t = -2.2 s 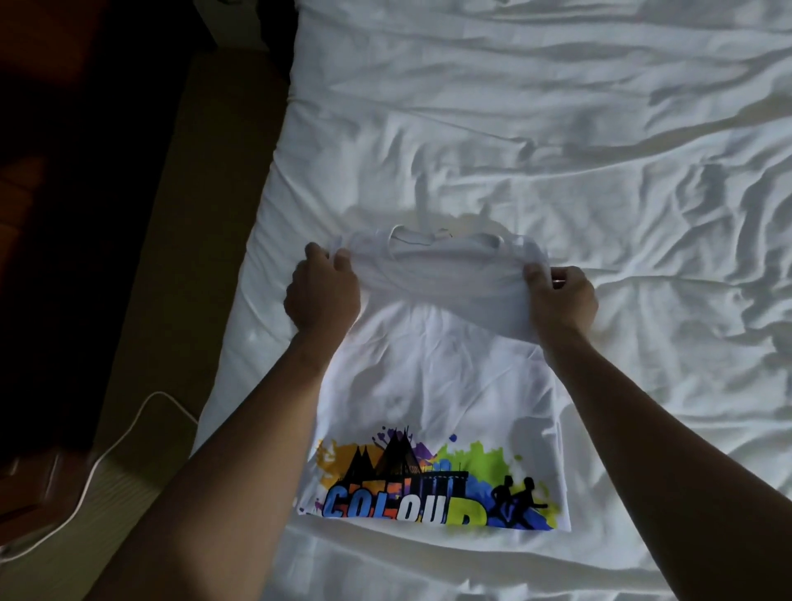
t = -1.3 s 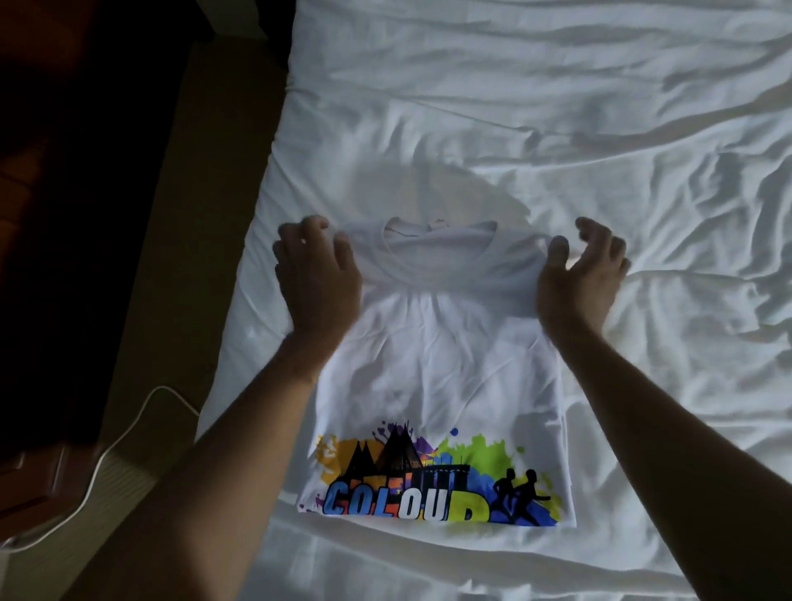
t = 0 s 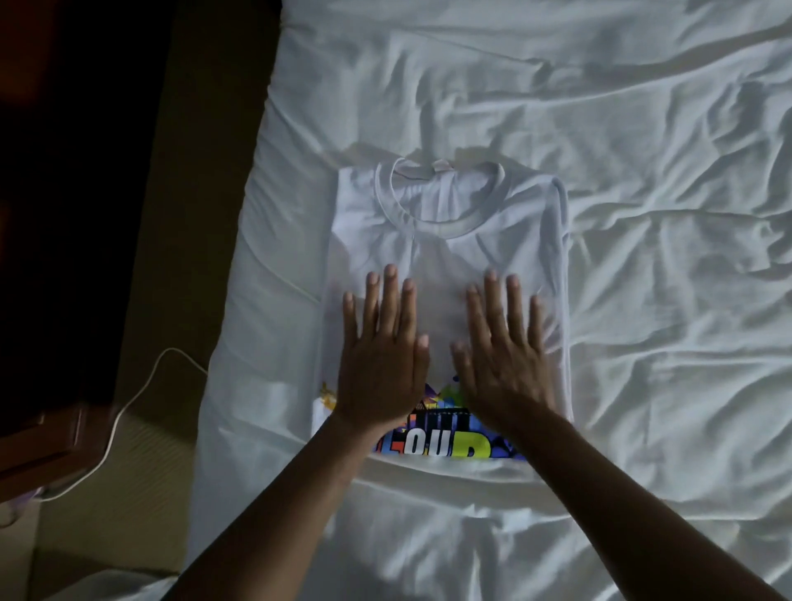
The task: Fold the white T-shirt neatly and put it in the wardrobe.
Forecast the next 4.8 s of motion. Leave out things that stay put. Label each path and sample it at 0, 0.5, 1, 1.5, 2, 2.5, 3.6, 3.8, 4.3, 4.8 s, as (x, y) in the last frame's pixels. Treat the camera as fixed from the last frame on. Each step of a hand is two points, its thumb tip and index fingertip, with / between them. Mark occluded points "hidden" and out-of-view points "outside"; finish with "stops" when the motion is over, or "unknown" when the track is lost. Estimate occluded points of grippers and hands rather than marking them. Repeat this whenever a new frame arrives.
white T-shirt with colourful print: (445, 312) (443, 317) (443, 313) (742, 13) hidden hidden hidden hidden hidden outside
left hand: (419, 333)/(405, 281) (350, 223)/(327, 242) (366, 206)/(362, 208) unknown
right hand: (460, 338)/(479, 285) (541, 239)/(586, 225) (536, 205)/(532, 220) unknown

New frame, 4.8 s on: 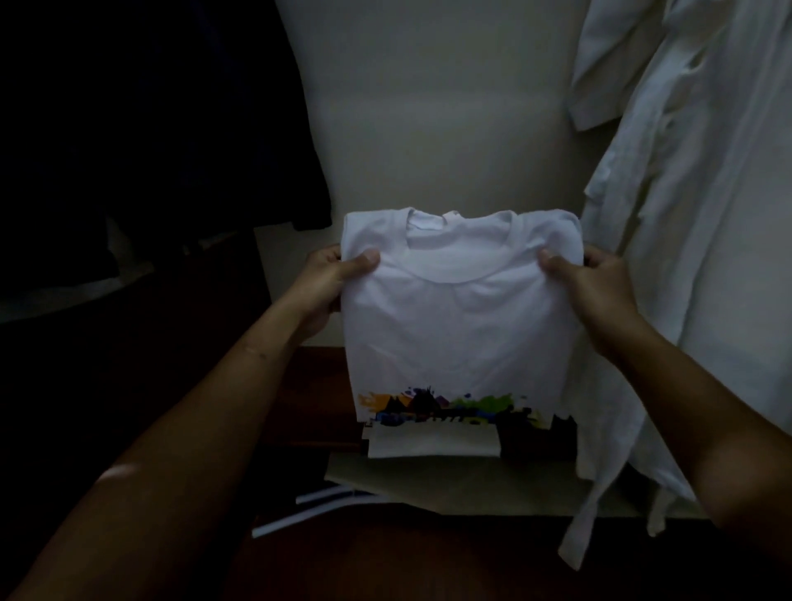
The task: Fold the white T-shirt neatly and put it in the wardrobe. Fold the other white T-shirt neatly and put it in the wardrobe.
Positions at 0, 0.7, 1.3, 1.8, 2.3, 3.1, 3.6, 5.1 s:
white T-shirt with colourful print: (458, 326) (433, 387) (434, 398) (433, 395) (431, 395) (431, 395) (431, 395) hidden
left hand: (378, 254)/(380, 255) (388, 333)/(385, 335) (384, 337)/(379, 341) (376, 336)/(369, 337) (412, 361)/(407, 346) (417, 402)/(412, 382) (462, 400)/(456, 363) unknown
right hand: (541, 246)/(544, 245) (470, 329)/(478, 335) (472, 333)/(489, 341) (475, 342)/(491, 338) (450, 359)/(460, 342) (453, 402)/(461, 387) (514, 403)/(528, 375) unknown

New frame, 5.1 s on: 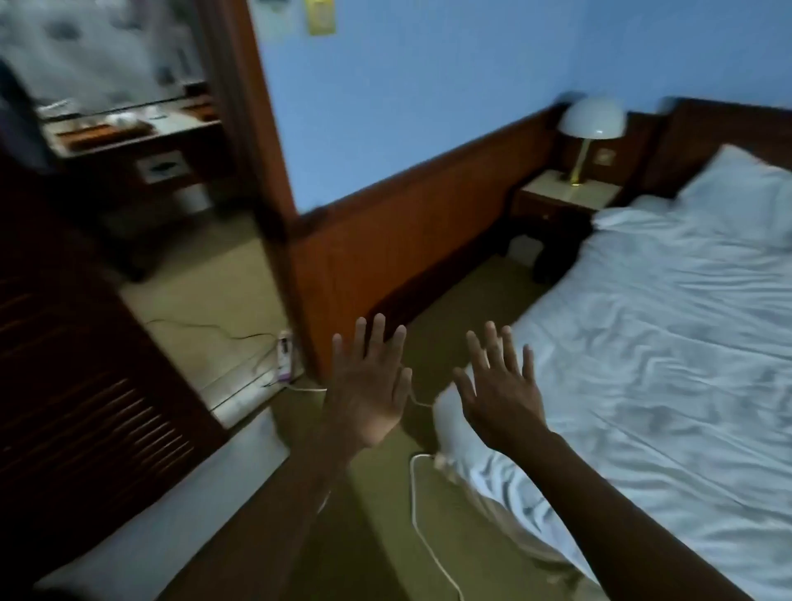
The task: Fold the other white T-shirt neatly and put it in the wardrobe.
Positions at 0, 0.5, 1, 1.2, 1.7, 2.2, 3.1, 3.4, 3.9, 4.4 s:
left hand: (408, 366)/(399, 331) outside outside outside outside outside outside outside outside outside
right hand: (460, 365)/(473, 332) outside outside outside outside outside outside outside outside outside

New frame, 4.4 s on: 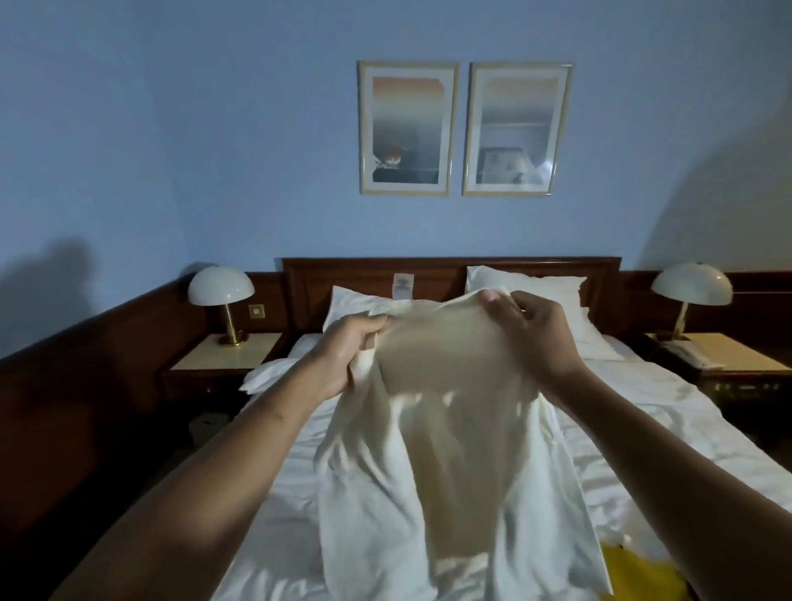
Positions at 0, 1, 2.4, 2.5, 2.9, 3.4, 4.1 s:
off-white T-shirt with blue number print: (455, 465) (402, 481) outside outside outside outside outside
left hand: (393, 323)/(408, 325) (296, 315)/(286, 328) (236, 449)/(222, 464) (248, 446)/(232, 458) (292, 459)/(276, 468) (298, 508)/(290, 512) (403, 556)/(408, 546)
right hand: (487, 289)/(514, 325) (528, 360)/(548, 395) (448, 449)/(462, 470) (447, 453)/(453, 468) (430, 462)/(434, 477) (412, 494)/(421, 510) (427, 527)/(427, 532)

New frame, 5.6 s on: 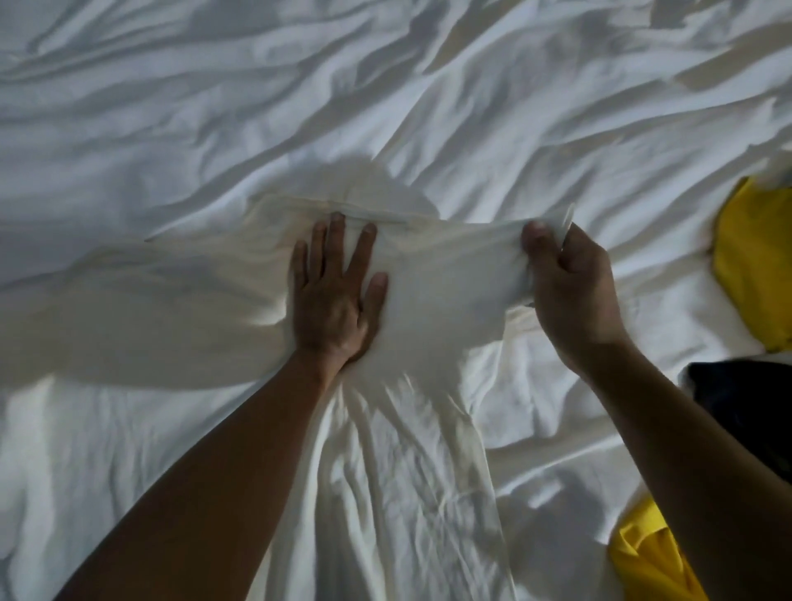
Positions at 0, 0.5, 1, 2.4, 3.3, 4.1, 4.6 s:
off-white T-shirt with blue number print: (266, 489) (258, 492) (271, 464) (285, 497) (138, 520) (141, 515) (150, 519)
left hand: (376, 271)/(364, 228) (440, 238)/(422, 204) (440, 213)/(427, 211) (109, 418)/(123, 376) outside outside outside
right hand: (532, 225)/(520, 253) (555, 261)/(549, 290) (536, 289)/(532, 313) (246, 395)/(263, 334) (52, 375)/(54, 327) (37, 369)/(48, 320) (27, 448)/(56, 385)

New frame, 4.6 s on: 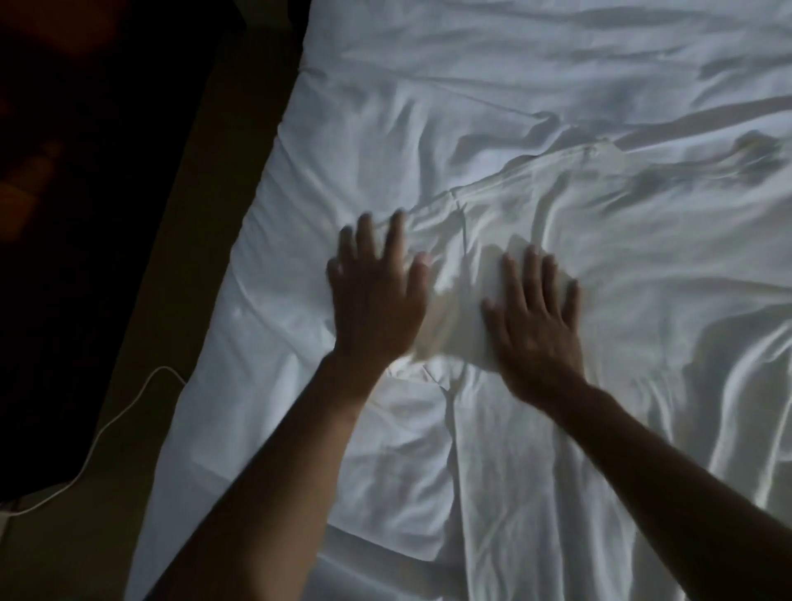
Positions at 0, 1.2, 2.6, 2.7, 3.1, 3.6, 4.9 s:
off-white T-shirt with blue number print: (674, 403) outside (657, 469) (692, 502) (790, 587) outside (740, 542)
left hand: (418, 259)/(397, 224) outside outside outside outside outside outside
right hand: (495, 302)/(514, 256) outside/(642, 591) outside outside outside outside outside

